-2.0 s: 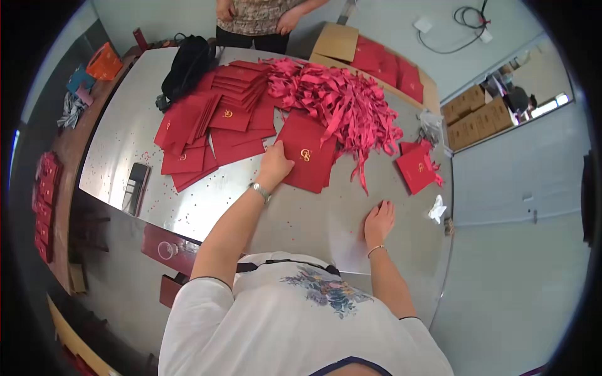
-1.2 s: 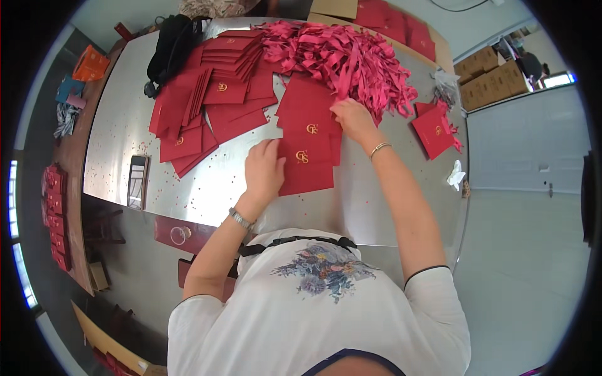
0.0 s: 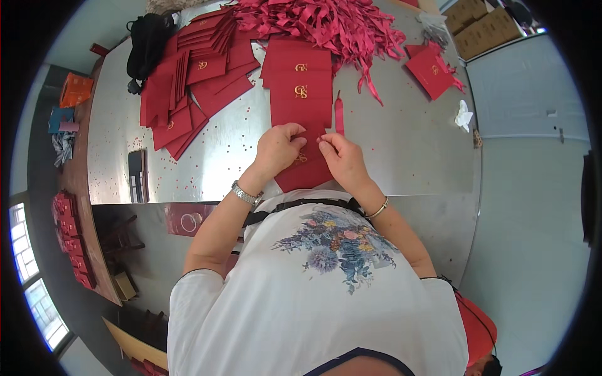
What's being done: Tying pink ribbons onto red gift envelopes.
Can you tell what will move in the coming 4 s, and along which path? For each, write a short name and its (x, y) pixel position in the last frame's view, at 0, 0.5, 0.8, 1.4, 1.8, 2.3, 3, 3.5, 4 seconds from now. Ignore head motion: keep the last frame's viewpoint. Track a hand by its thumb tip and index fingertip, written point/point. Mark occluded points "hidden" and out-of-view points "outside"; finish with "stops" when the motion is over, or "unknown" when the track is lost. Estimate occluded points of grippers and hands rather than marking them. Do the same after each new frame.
red gift bag with gold logo: (303, 164) (302, 164) (313, 165) (315, 165) (308, 165) (305, 164) (294, 174) (300, 160) (306, 162)
pink ribbon: (339, 120) (336, 120) (338, 119) (334, 118) (327, 122) (310, 131) (287, 143) (326, 142) (312, 150)
left hand: (302, 140)/(300, 132) (303, 142)/(303, 132) (321, 147)/(318, 145) (314, 134)/(318, 133) (310, 141)/(316, 137) (272, 127)/(270, 124) (276, 165)/(271, 158) (271, 153)/(268, 151) (276, 156)/(278, 149)
right hand: (322, 144)/(322, 137) (316, 141)/(319, 144) (331, 140)/(338, 141) (324, 140)/(333, 140) (319, 142)/(325, 138) (314, 141)/(310, 131) (309, 150)/(304, 141) (370, 169)/(367, 154) (347, 195)/(335, 177)

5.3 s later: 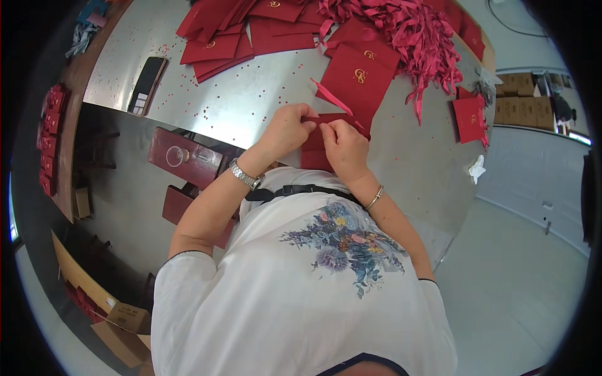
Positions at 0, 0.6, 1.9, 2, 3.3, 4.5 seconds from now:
pink ribbon: (340, 105) (340, 102) (340, 102) (341, 102) (351, 129) (341, 121)
left hand: (311, 125)/(312, 120) (313, 125)/(313, 118) (321, 121)/(317, 124) (321, 121)/(317, 125) (307, 118)/(315, 115) (335, 99)/(347, 92)
right hand: (323, 125)/(328, 129) (327, 124)/(332, 129) (328, 130)/(332, 125) (328, 129)/(332, 124) (368, 139)/(380, 124) (356, 155)/(361, 136)

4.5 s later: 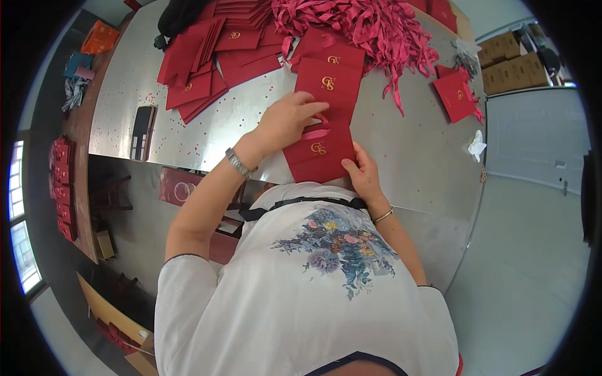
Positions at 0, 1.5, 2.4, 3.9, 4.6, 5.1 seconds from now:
red gift bag with gold logo: (319, 153) (307, 134) (304, 156) (305, 157) (309, 155) (310, 154)
pink ribbon: (317, 133) (309, 80) (314, 102) (315, 105) stops
pink ribbon: (398, 99) (402, 95) (369, 132) (374, 132) (323, 129) (348, 147)
left hand: (307, 113)/(316, 103) (299, 115)/(301, 101) (304, 134)/(308, 127) (312, 133)/(313, 132) (279, 97)/(281, 89) (288, 136)/(292, 127)
right hand: (344, 161)/(346, 141) (399, 121)/(398, 115) (318, 136)/(322, 137) (317, 138)/(324, 135) (332, 131)/(333, 126) (370, 134)/(367, 125)

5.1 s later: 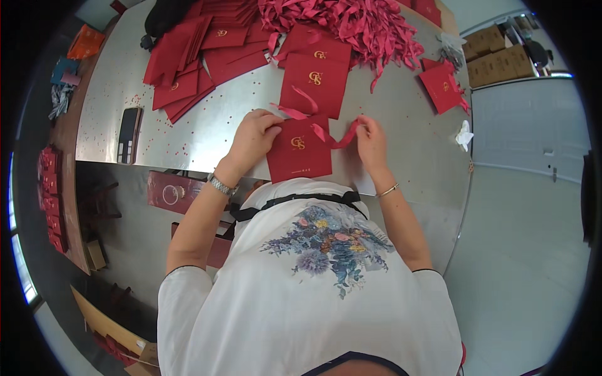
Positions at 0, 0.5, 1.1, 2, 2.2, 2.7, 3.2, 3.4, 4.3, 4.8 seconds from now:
red gift bag with gold logo: (299, 149) (281, 144) (296, 148) (293, 150) (293, 151) (295, 151) (291, 152) (292, 151) (299, 151) (304, 158)
pink ribbon: (306, 99) (273, 94) (291, 99) (292, 100) (292, 101) (289, 98) (292, 102) (293, 101) (290, 104) (307, 115)
pink ribbon: (337, 141) (313, 121) (325, 141) (288, 119) (288, 120) (284, 114) (288, 116) (291, 114) (296, 115) (304, 145)
left hand: (277, 131)/(281, 122) (251, 133)/(250, 128) (267, 132)/(268, 126) (265, 138)/(265, 132) (266, 139)/(266, 132) (270, 136)/(275, 127) (266, 134)/(273, 132) (266, 135)/(269, 135) (279, 134)/(282, 126) (285, 143)/(283, 137)
right hand: (358, 128)/(355, 119) (354, 128)/(351, 122) (351, 179)/(341, 168) (279, 141)/(285, 145) (278, 140)/(285, 143) (276, 133)/(280, 142) (275, 142)/(285, 146) (276, 142)/(284, 144) (311, 110)/(306, 109) (314, 116)/(325, 118)

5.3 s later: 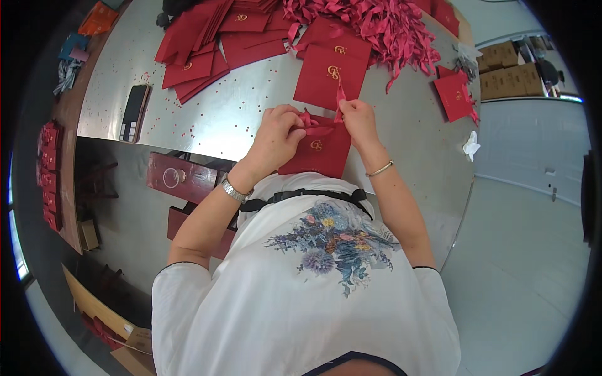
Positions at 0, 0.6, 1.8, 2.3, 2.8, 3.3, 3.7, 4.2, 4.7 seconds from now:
red gift bag with gold logo: (316, 150) (315, 151) (434, 109) (463, 111) stops
red gift bag with gold logo: (330, 79) (330, 79) (330, 79) (334, 83) (320, 119) (316, 141) (315, 148) stops
pink ribbon: (340, 99) (339, 118) hidden hidden hidden hidden hidden hidden hidden
pink ribbon: (318, 132) (320, 138) (454, 104) hidden hidden hidden hidden hidden hidden
pink ribbon: hidden hidden (397, 77) (397, 77) (387, 81) (371, 108) stops
left hand: (300, 133)/(299, 127) (297, 129)/(299, 118) (241, 102)/(239, 96) (299, 91)/(288, 77) (302, 110)/(303, 93) (309, 128)/(311, 115) (315, 130)/(317, 118) (315, 131)/(323, 117) (317, 132)/(325, 120)
right hand: (340, 101)/(339, 110) (342, 147)/(340, 139) (450, 128)/(451, 118) (403, 100)/(406, 89) (368, 118)/(370, 116) (331, 130)/(333, 129) (332, 129)/(336, 132) (329, 127)/(335, 131) (329, 122)/(334, 126)

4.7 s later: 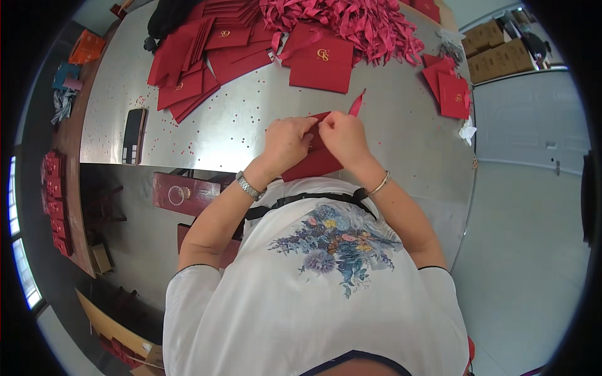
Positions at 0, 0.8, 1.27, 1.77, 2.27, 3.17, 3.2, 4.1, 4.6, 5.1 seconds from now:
pink ribbon: (356, 106) (356, 119) (355, 117) (354, 116) (355, 114) (317, 131) (317, 131) (345, 140) (350, 135) (303, 122)
left hand: (310, 136)/(316, 123) (305, 134)/(305, 127) (300, 130)/(304, 126) (302, 132)/(305, 126) (306, 132)/(308, 122) (275, 106)/(279, 107) (273, 105)/(276, 106) (282, 137)/(286, 127) (285, 137)/(288, 129) (286, 144)/(287, 138)
right hand: (321, 124)/(326, 127) (319, 134)/(322, 130) (316, 130)/(321, 127) (314, 127)/(319, 126) (313, 128)/(318, 127) (318, 142)/(315, 119) (319, 141)/(315, 119) (360, 154)/(359, 129) (385, 173)/(383, 155) (302, 146)/(302, 143)

